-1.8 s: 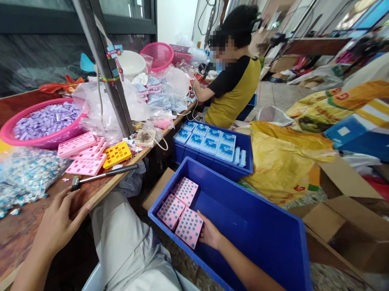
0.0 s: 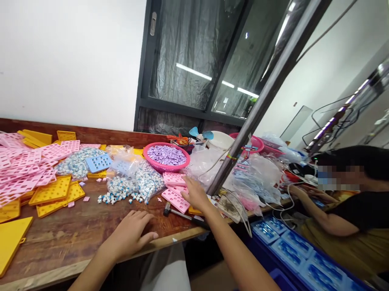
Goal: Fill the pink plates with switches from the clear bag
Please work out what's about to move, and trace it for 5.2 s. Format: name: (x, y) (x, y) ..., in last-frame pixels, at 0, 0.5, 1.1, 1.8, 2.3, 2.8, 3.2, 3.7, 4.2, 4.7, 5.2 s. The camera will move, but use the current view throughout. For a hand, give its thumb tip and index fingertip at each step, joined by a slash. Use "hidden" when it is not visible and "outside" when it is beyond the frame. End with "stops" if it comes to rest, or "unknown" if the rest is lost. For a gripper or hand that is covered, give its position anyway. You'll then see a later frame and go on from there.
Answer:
pink plate with square sockets: (176, 199) (167, 196) (122, 227) stops
blue and white switch: hidden hidden hidden (126, 203) (122, 205) (115, 212) (113, 212) (111, 214) stops
left hand: (157, 233)/(156, 221) (116, 210)/(117, 197) (111, 229)/(112, 218) (108, 200)/(113, 197) (105, 199)/(105, 202) (103, 216)/(107, 222) (103, 217)/(109, 218) (102, 215)/(111, 215) (100, 217)/(107, 216) (100, 217)/(105, 217) (94, 207)/(102, 197)
right hand: (183, 191)/(181, 180) (165, 187)/(163, 181) (133, 203)/(130, 200) (122, 204)/(123, 203) (121, 208)/(118, 206) (116, 213)/(113, 214) (109, 215)/(108, 215) (109, 214)/(108, 216) (109, 215)/(108, 216) (119, 201)/(117, 200) (121, 203)/(116, 198)

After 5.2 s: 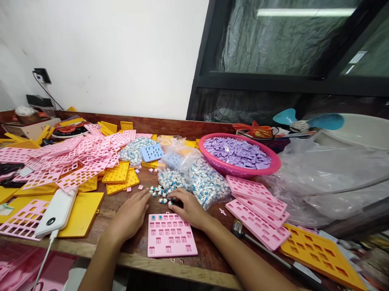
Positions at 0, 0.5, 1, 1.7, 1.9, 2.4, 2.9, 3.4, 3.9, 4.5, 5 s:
blue and white switch: hidden hidden (172, 209) (161, 217) (162, 218) (163, 215) (167, 214) (171, 214) stops
blue and white switch: hidden hidden hidden hidden hidden hidden hidden (176, 204) (174, 213) (171, 214) (177, 213)
left hand: (145, 202)/(152, 192) (150, 197)/(152, 200) (152, 219)/(157, 226) (152, 221)/(158, 226) (153, 220)/(158, 226) (154, 221)/(155, 227) (161, 206)/(169, 207) (165, 202)/(170, 202) (164, 222)/(162, 222) (163, 218)/(165, 220) (162, 220)/(161, 224)
right hand: (171, 204)/(167, 198) (172, 205)/(169, 203) (174, 212)/(172, 210) (163, 218)/(160, 216) (163, 217)/(161, 216) (165, 217)/(166, 216) (170, 205)/(168, 207) (180, 206)/(176, 205) (176, 213)/(174, 215) (174, 211)/(174, 213) (170, 202)/(170, 198)

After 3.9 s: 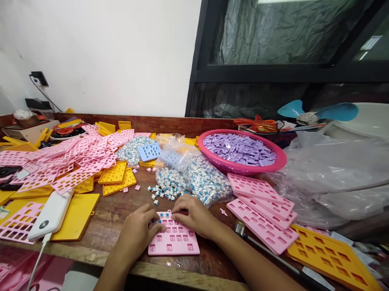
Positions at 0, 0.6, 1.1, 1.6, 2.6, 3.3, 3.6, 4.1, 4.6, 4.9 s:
blue and white switch: hidden hidden hidden hidden hidden hidden hidden hidden (178, 198) (187, 214)
left hand: (161, 224)/(158, 223) (160, 220)/(161, 222) (158, 222)/(157, 226) (156, 213)/(156, 214) (163, 219)/(164, 221) (165, 221)/(165, 221) (165, 222)/(165, 223) (155, 210)/(156, 210) (149, 198)/(151, 198) (148, 202)/(148, 205)
right hand: (173, 215)/(171, 217) (171, 212)/(171, 215) (168, 202)/(168, 198) (179, 201)/(177, 201) (179, 214)/(179, 217) (174, 208)/(175, 211) (171, 197)/(169, 195) (173, 199)/(170, 199) (180, 201)/(177, 199) (190, 215)/(185, 215)

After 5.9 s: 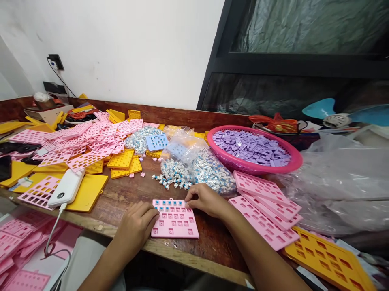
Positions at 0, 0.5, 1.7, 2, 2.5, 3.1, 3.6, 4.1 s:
left hand: (157, 214)/(159, 216) (158, 216)/(160, 216) (169, 181)/(168, 184) (168, 187)/(167, 189) (162, 206)/(166, 209) (164, 212)/(168, 217) (164, 213)/(167, 212) (165, 212)/(168, 215)
right hand: (187, 206)/(185, 205) (187, 206)/(185, 206) (185, 194)/(184, 195) (179, 183)/(178, 185) (179, 189)/(177, 191) (175, 189)/(173, 189) (173, 207)/(171, 208) (173, 206)/(175, 210)

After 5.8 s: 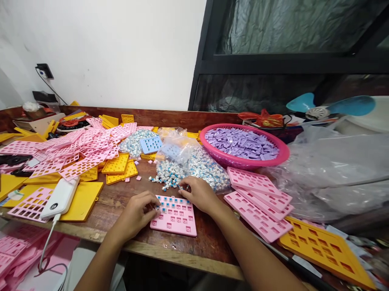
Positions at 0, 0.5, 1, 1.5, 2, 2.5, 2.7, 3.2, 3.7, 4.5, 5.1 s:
pink plate with square sockets: (174, 215) (175, 215) (175, 215) (174, 215) (175, 215) (176, 215) (175, 215) (176, 216) (172, 216) (167, 218) (163, 216)
left hand: (158, 210)/(160, 209) (166, 222)/(162, 218) (164, 220)/(161, 216) (163, 218)/(162, 218) (160, 214)/(163, 217) (160, 215)/(160, 220) (159, 215)/(159, 222) (174, 215)/(176, 211) (165, 215)/(169, 215) (155, 211)/(158, 213) (152, 210)/(154, 216)
right hand: (182, 189)/(180, 188) (186, 194)/(179, 193) (183, 196)/(180, 196) (180, 206)/(176, 209) (180, 206)/(179, 208) (180, 206)/(180, 207) (180, 206)/(180, 208) (181, 206)/(180, 208) (197, 183)/(195, 183) (176, 202)/(173, 201) (159, 213)/(158, 213)

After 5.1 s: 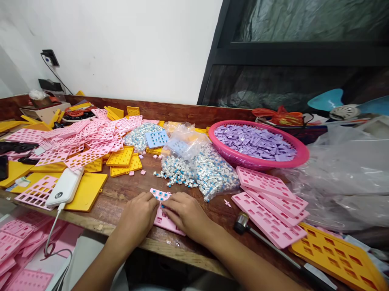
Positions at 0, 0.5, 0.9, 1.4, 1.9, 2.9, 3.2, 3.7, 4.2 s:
left hand: (156, 205)/(158, 211) (157, 217)/(159, 215) (158, 217)/(159, 210) (159, 220)/(157, 212) (168, 187)/(174, 190) (149, 218)/(148, 220) (149, 221)/(148, 224) (145, 225)/(152, 222) (147, 185)/(153, 185)
right hand: (164, 210)/(162, 209) (163, 210)/(161, 210) (163, 208)/(161, 209) (162, 210)/(163, 213) (215, 204)/(207, 199) (167, 215)/(166, 213) (169, 212)/(167, 211) (168, 208)/(168, 209) (168, 207)/(168, 209)

